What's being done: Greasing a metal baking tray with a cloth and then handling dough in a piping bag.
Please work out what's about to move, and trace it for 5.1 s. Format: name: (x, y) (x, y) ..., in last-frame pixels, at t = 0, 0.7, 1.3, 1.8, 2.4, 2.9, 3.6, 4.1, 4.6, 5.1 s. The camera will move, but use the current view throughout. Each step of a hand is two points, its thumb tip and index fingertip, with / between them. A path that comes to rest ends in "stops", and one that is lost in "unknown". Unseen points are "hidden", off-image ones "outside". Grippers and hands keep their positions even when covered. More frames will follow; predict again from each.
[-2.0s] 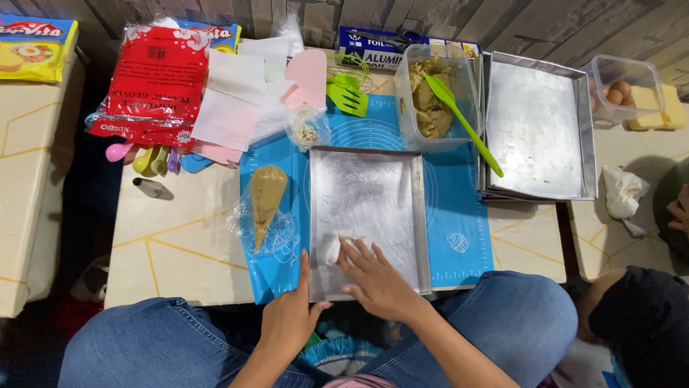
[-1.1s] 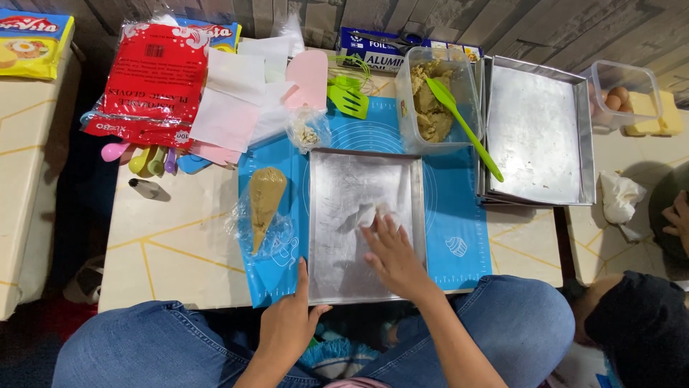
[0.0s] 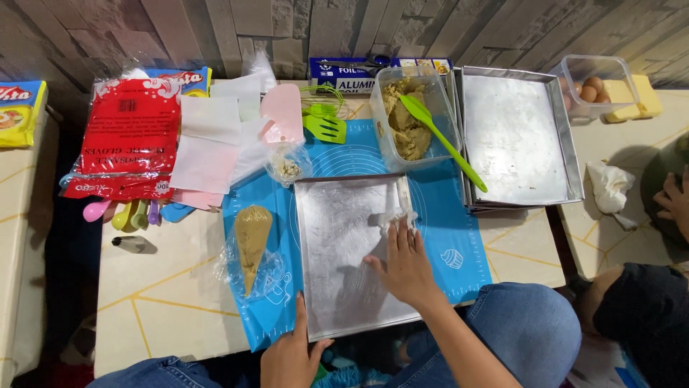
white wiping cloth: (396, 220) (314, 189) (320, 324) (397, 270) (384, 246) (436, 221) (439, 232) (442, 229) stops
small crumpled clear plastic bag: (287, 166) (287, 166) (287, 166) (287, 166) (287, 166) (287, 166) (287, 89) (298, 62) (297, 71) (294, 70)
left hand: (333, 341)/(300, 296) (334, 340)/(302, 295) (324, 342)/(298, 289) (335, 341)/(301, 290) (336, 342)/(302, 289) (264, 217)/(262, 183) (286, 103)/(275, 63) (294, 68)/(291, 45) (299, 83)/(296, 70) (319, 182)/(318, 179)
right hand: (366, 261)/(392, 222) (300, 228)/(307, 197) (336, 350)/(318, 336) (397, 301)/(394, 272) (389, 263)/(380, 257) (440, 234)/(435, 231) (430, 256)/(435, 237) (424, 258)/(428, 234) (425, 270)/(430, 238) (421, 264)/(433, 236)

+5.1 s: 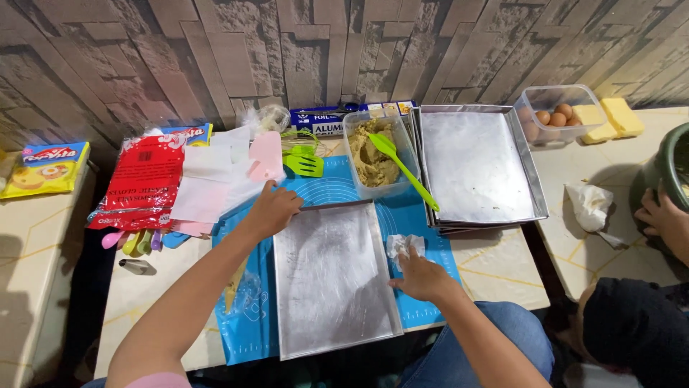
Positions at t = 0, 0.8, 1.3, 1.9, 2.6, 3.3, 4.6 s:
white wiping cloth: (405, 248) (402, 248) (403, 246) (396, 234) stops
metal baking tray: (335, 277) (321, 242) (318, 238) (313, 232) stops
piping bag filled with dough: (236, 280) (236, 280) (236, 280) (210, 250) (213, 269) (254, 281) (268, 286)
left hand: (297, 210)/(296, 207) (276, 187)/(270, 186) (254, 252)/(267, 246) (249, 265)/(222, 238) (249, 286)/(264, 247) (294, 312)/(298, 279) (306, 322)/(306, 286)
right hand: (386, 281)/(402, 256) (386, 277)/(398, 255) (399, 269)/(400, 258) (384, 262)/(390, 238) (330, 253)/(316, 234) (300, 290)/(290, 272) (307, 274)/(330, 291)

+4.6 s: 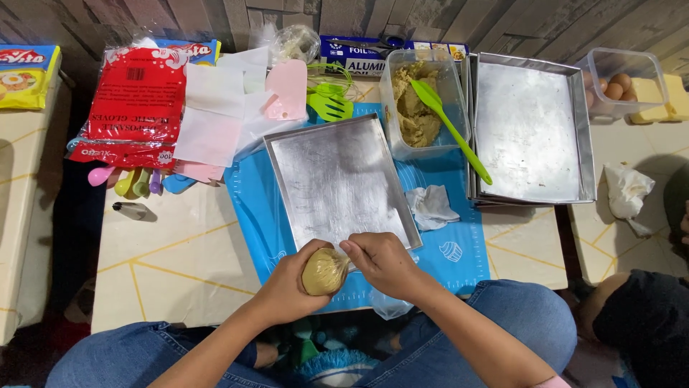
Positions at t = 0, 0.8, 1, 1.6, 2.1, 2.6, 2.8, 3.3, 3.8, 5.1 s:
piping bag filled with dough: (324, 272) (319, 275) (320, 276) (338, 235) (326, 238) (304, 232) (289, 232) (311, 234) (306, 246) (309, 245)
left hand: (337, 295)/(338, 256) (340, 307)/(332, 260) (337, 303)/(327, 253) (334, 279)/(330, 287) (319, 256)/(346, 259) (311, 247)/(330, 243) (299, 245)/(304, 252) (323, 259)/(331, 268) (333, 264)/(342, 271) (339, 270)/(331, 279)
right hand: (343, 245)/(366, 265) (336, 263)/(338, 274) (337, 269)/(348, 281) (354, 242)/(358, 259) (345, 255)/(329, 259) (322, 286)/(317, 283) (342, 280)/(333, 262) (367, 246)/(367, 244) (344, 265)/(343, 264) (340, 268)/(339, 273)

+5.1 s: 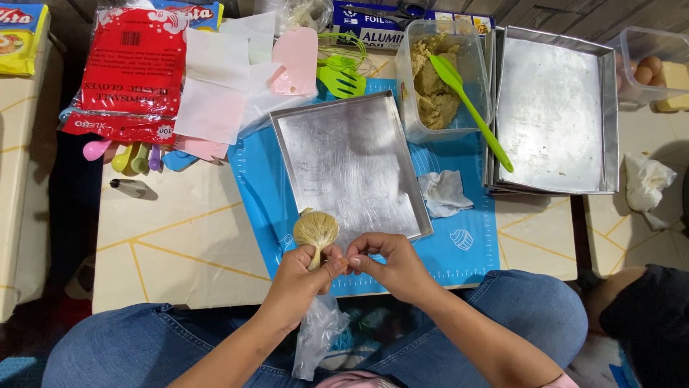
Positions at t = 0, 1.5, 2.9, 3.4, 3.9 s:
piping bag filled with dough: (315, 231) (301, 228) (307, 228) stops
left hand: (347, 258)/(338, 267) (328, 242)/(337, 234) (344, 258)/(340, 251) (347, 261)/(341, 255) (348, 263)/(335, 269)
right hand: (348, 257)/(347, 262) (367, 287)/(376, 307) (358, 246)/(356, 253) (349, 253)/(345, 256) (350, 259)/(345, 261)

